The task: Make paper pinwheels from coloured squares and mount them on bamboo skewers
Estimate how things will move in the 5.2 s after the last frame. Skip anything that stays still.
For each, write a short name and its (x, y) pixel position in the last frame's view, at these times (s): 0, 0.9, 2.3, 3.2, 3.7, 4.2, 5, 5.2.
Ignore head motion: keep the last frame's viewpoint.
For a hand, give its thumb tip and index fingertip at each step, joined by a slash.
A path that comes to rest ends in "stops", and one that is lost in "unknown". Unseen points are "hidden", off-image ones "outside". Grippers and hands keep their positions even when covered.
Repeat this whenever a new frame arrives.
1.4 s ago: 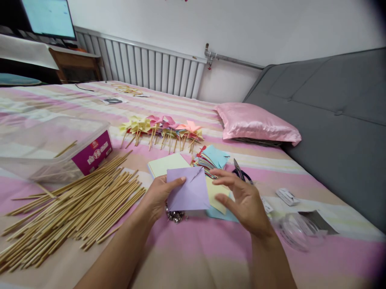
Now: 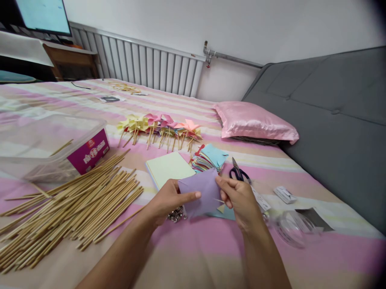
purple paper pinwheel square: (201, 194) (192, 178) (196, 190) (197, 194) (196, 186) stops
left hand: (205, 195)/(205, 195) (192, 177)/(194, 173) (197, 184)/(200, 192) (203, 191)/(201, 191) (199, 182)/(199, 177) (201, 184)/(201, 179) (202, 186)/(201, 183) (203, 188)/(202, 187)
right hand: (216, 176)/(215, 188) (200, 196)/(191, 189) (203, 193)/(206, 201) (202, 193)/(205, 202) (203, 183)/(211, 168) (203, 184)/(201, 182) (202, 186)/(200, 179) (202, 186)/(200, 178)

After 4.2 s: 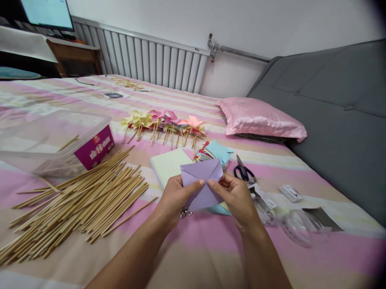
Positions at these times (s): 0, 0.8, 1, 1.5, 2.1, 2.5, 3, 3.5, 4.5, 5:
purple paper pinwheel square: (203, 182) (203, 184) (204, 184) (203, 185) (184, 171) (188, 173) (192, 174) (194, 174) (197, 172) (197, 173)
left hand: (207, 181)/(207, 176) (208, 183)/(206, 180) (209, 184)/(207, 183) (208, 184)/(206, 181) (186, 168)/(183, 166) (190, 172)/(189, 168) (195, 172)/(194, 169) (197, 172)/(195, 169) (203, 176)/(202, 175) (201, 176)/(200, 175)
right hand: (209, 181)/(207, 179) (209, 183)/(206, 176) (208, 182)/(206, 175) (208, 182)/(205, 177) (202, 197)/(193, 184) (197, 197)/(191, 190) (197, 195)/(196, 192) (202, 183)/(201, 188) (205, 178)/(206, 185) (205, 179)/(213, 180)

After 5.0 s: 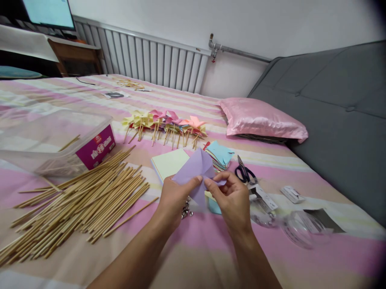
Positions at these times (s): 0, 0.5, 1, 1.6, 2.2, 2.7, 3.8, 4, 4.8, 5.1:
purple paper pinwheel square: (199, 173) (204, 178) (205, 190) (204, 196) (204, 187) (203, 188) (192, 174) (195, 174) (200, 173) (202, 173)
left hand: (203, 176)/(202, 176) (208, 178)/(207, 176) (207, 187)/(207, 194) (210, 196)/(210, 191) (208, 183)/(207, 182) (208, 186)/(208, 180) (194, 171)/(193, 169) (196, 171)/(195, 172) (203, 176)/(202, 181) (204, 177)/(202, 183)
right hand: (207, 180)/(215, 181) (211, 176)/(223, 162) (211, 185)/(217, 164) (207, 191)/(211, 168) (214, 179)/(214, 167) (218, 174)/(215, 177) (198, 194)/(193, 190) (201, 188)/(199, 189) (204, 178)/(203, 185) (205, 179)/(204, 185)

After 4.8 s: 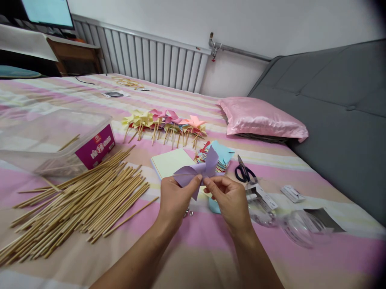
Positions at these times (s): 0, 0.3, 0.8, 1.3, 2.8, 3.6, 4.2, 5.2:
purple paper pinwheel square: (200, 173) (202, 173) (199, 173) (206, 176) (184, 170) (193, 172) (197, 170) (191, 167)
left hand: (203, 176)/(202, 181) (204, 176)/(202, 183) (201, 172)/(199, 173) (209, 178)/(207, 178) (185, 169)/(181, 173) (195, 172)/(190, 180) (199, 175)/(197, 183) (193, 171)/(192, 178)
right hand: (204, 178)/(203, 184) (205, 179)/(204, 185) (207, 179)/(224, 168) (210, 177)/(210, 179) (219, 178)/(220, 174) (195, 187)/(195, 189) (204, 178)/(202, 182) (203, 179)/(206, 174)

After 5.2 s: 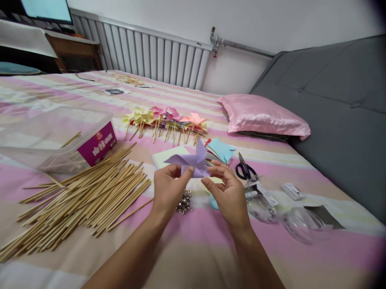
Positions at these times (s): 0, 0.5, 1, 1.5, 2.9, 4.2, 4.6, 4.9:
purple paper pinwheel square: (192, 164) (172, 155) (171, 156) (171, 157) (190, 160) (190, 161) (191, 162) (193, 162)
left hand: (194, 167)/(194, 175) (175, 158)/(174, 161) (175, 160)/(173, 164) (173, 160)/(172, 164) (193, 167)/(185, 178) (192, 166)/(193, 175) (193, 168)/(193, 176) (193, 170)/(192, 178)
right hand: (205, 176)/(208, 171) (192, 200)/(184, 191) (180, 186)/(175, 185) (182, 193)/(173, 198) (195, 169)/(193, 168) (195, 167)/(200, 167) (194, 165)/(195, 158) (193, 167)/(191, 166)

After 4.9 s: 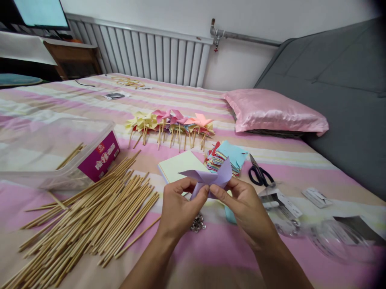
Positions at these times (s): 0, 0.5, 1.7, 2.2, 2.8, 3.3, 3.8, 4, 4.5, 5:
purple paper pinwheel square: (208, 178) (207, 179) (207, 184) (215, 186) (215, 188) (215, 192) (211, 196) (205, 201) (205, 200) (205, 197)
bamboo skewer: (142, 234) (142, 234) (142, 234) (150, 225) (158, 216) (169, 183) (165, 178) (170, 177) (186, 190) (185, 191)
left hand: (209, 187)/(208, 196) (206, 187)/(206, 196) (209, 190)/(205, 196) (198, 195)/(197, 195) (150, 226)/(153, 228) (176, 180)/(178, 178) (169, 181)/(171, 178) (174, 178)/(178, 175) (187, 191)/(197, 188) (188, 193)/(201, 193)
right hand: (210, 185)/(206, 182) (210, 185)/(206, 181) (212, 188)/(206, 180) (211, 188)/(208, 181) (212, 188)/(211, 183) (210, 195)/(207, 189) (205, 197)/(205, 199) (204, 201)/(205, 203) (216, 193)/(211, 194) (216, 191)/(211, 192)

